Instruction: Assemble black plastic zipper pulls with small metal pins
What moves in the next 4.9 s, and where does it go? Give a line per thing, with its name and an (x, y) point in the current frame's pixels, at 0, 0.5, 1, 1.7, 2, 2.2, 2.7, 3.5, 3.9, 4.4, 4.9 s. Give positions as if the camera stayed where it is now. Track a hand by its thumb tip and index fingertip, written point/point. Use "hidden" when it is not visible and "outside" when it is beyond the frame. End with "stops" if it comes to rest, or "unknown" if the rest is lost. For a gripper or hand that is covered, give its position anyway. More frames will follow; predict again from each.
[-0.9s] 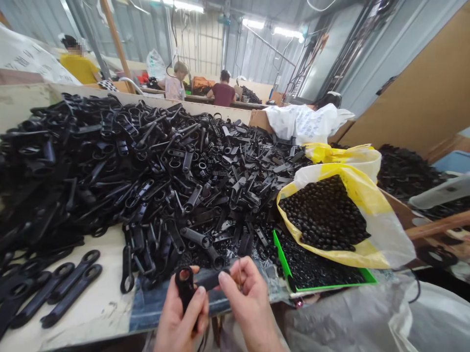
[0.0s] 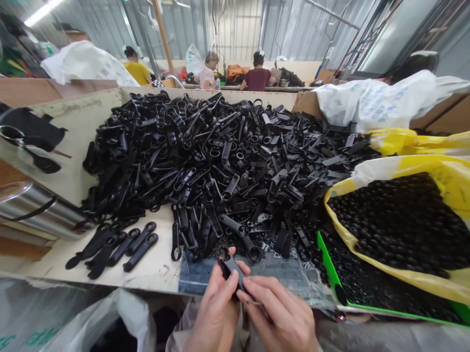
black plastic zipper pull with ring end: (229, 272) (232, 274) (246, 295) (252, 304) (228, 287) (125, 256) (146, 249) (141, 254) stops
black plastic zipper pull with ring end: (239, 233) (239, 233) (239, 233) (239, 233) (239, 233) (239, 233) (239, 233) (237, 282) (235, 325) (211, 307) (203, 284)
thin metal pick tool: (253, 303) (252, 312) (262, 303) (275, 293) (249, 296) (255, 284) (270, 257) (291, 218) (263, 349) (253, 298) (247, 265)
left hand: (236, 266)/(235, 254) (238, 266)/(240, 255) (255, 305)/(258, 286) (252, 313)/(261, 324) (216, 280)/(228, 290) (128, 249)/(137, 244) (140, 238)/(134, 223) (236, 224)/(243, 216) (242, 278)/(251, 283) (221, 286)/(225, 285) (221, 278)/(219, 279)
right hand: (246, 293)/(240, 286) (246, 294)/(238, 287) (247, 299)/(242, 284) (249, 305)/(248, 306) (245, 296)/(241, 277) (261, 280)/(251, 268) (254, 259)/(255, 250) (280, 218)/(280, 235) (263, 316)/(265, 326) (244, 259)/(239, 265) (241, 262)/(238, 270)

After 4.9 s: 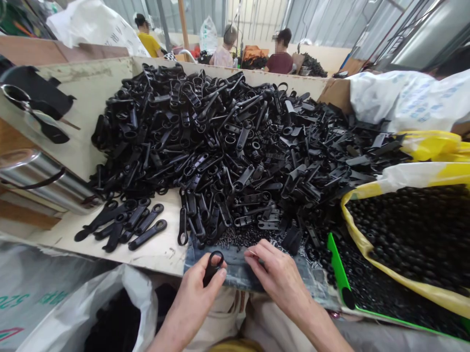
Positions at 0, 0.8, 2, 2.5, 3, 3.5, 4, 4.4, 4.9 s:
black plastic zipper pull with ring end: (211, 271) (215, 263) (247, 268) (227, 257) (228, 266) (236, 271) (246, 272) (246, 278) (243, 301)
thin metal pick tool: (256, 257) (267, 241) hidden (291, 211) (290, 203) (293, 220) (297, 247) (303, 284) (291, 305)
small round black plastic cap: hidden hidden hidden hidden hidden (308, 202) (258, 267) (271, 269) (261, 281)
left hand: (229, 267)/(225, 267) (237, 253)/(234, 261) (236, 269)/(248, 267) (245, 256)/(239, 253) (237, 241)/(243, 255) (249, 245)/(248, 254) (263, 273)/(258, 253) (257, 260)/(255, 259) (254, 261)/(260, 293)
right hand: (250, 253)/(246, 260) (248, 248)/(244, 253) (259, 265)/(248, 266) (294, 215)/(290, 220) (288, 208)/(284, 211) (311, 203)/(306, 209) (263, 276)/(252, 256) (270, 275)/(267, 258) (264, 290)/(257, 269)

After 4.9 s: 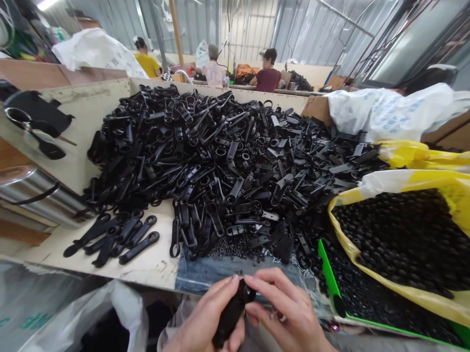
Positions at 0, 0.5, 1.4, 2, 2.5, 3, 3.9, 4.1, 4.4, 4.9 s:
black plastic zipper pull with ring end: (231, 313) (232, 315) (249, 328) (248, 315) (254, 323) (259, 342) (236, 316) (235, 319) (239, 328) (213, 287)
thin metal pick tool: (278, 315) hidden hidden (282, 325) (284, 336) (286, 341) (268, 297) (269, 302) (278, 318) (267, 301)
small round black plastic cap: (249, 291) (249, 297) (254, 325) (252, 308) (257, 317) (262, 336) hidden hidden hidden hidden
left hand: (242, 271)/(249, 304) (239, 281)/(252, 304) (261, 336)/(261, 304) (260, 319)/(265, 315) (265, 331)/(267, 324) (270, 349)/(273, 337) (256, 319)/(249, 296) (254, 331)/(249, 301) (255, 335)/(253, 314) (232, 287)/(225, 292)
right hand: (252, 301)/(244, 279) (260, 307)/(248, 284) (264, 325)/(242, 298) (263, 312)/(258, 311) (270, 326)/(266, 334) (274, 333)/(274, 333) (246, 296)/(238, 297) (245, 312)/(237, 298) (251, 320)/(236, 303) (276, 284)/(269, 280)

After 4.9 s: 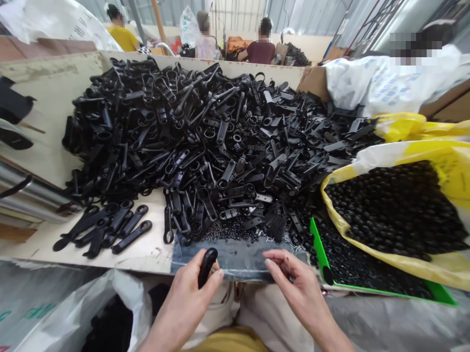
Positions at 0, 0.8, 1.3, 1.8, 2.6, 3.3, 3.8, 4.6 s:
black plastic zipper pull with ring end: (206, 269) (203, 257) (217, 263) (221, 264) (225, 276) (229, 283) (228, 270) (223, 269)
thin metal pick tool: (259, 277) (246, 260) (267, 261) (268, 266) (270, 283) (252, 280) (250, 284) hidden
left hand: (225, 268)/(219, 272) (224, 250)/(219, 256) (241, 256)/(237, 265) (244, 259)/(238, 269) (248, 262)/(232, 278) (241, 292)/(247, 271) (229, 280)/(227, 254) (229, 271)/(234, 255)
right hand: (268, 262)/(262, 258) (240, 249)/(234, 257) (244, 260)/(240, 262) (246, 265)/(242, 268) (249, 272)/(243, 264) (239, 276)/(234, 272) (237, 275)/(230, 276) (244, 274)/(235, 269)

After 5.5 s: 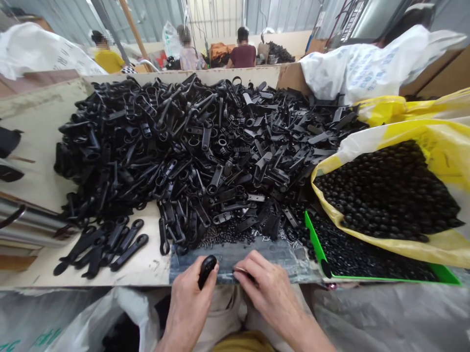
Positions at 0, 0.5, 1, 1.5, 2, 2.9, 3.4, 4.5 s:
black plastic zipper pull with ring end: (206, 271) (216, 266) (212, 270) (214, 272) (220, 284) (229, 287) (230, 278) (225, 275)
thin metal pick tool: (245, 274) (258, 270) (255, 267) (257, 269) (259, 279) (242, 284) (246, 282) hidden
left hand: (216, 263)/(216, 269) (223, 259)/(225, 264) (230, 265)/(229, 274) (234, 266)/(232, 274) (239, 268)/(231, 283) (238, 293)/(233, 267) (233, 286)/(240, 264) (235, 275)/(237, 268)
right hand: (238, 268)/(236, 274) (242, 259)/(236, 267) (236, 265)/(232, 274) (237, 269)/(234, 277) (246, 276)/(241, 272) (240, 284)/(237, 283) (236, 279)/(235, 277) (246, 288)/(235, 292)

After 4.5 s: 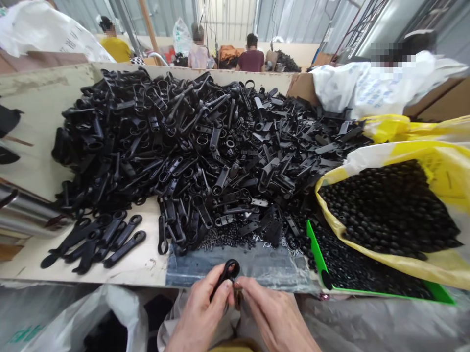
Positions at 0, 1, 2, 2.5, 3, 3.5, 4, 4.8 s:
black plastic zipper pull with ring end: (225, 279) (224, 278) (234, 281) (203, 263) (197, 261) (229, 277) (221, 271) (225, 274)
flat black plastic clip plate: hidden hidden hidden hidden hidden (242, 271) (225, 260) (228, 272)
thin metal pick tool: hidden hidden hidden (260, 200) (283, 122) (262, 191) (235, 278) (225, 340)
left hand: (236, 279)/(238, 272) (231, 273)/(234, 272) (236, 284)/(234, 269) (215, 252)/(215, 262) (207, 247)/(204, 243) (248, 282)/(242, 263) (228, 260)/(226, 244) (217, 252)/(232, 246)
right hand: (246, 293)/(235, 297) (245, 291)/(237, 297) (245, 297)/(236, 297) (268, 198)/(265, 206) (281, 135)/(280, 145) (235, 264)/(242, 287) (237, 278)/(227, 262) (241, 300)/(224, 300)

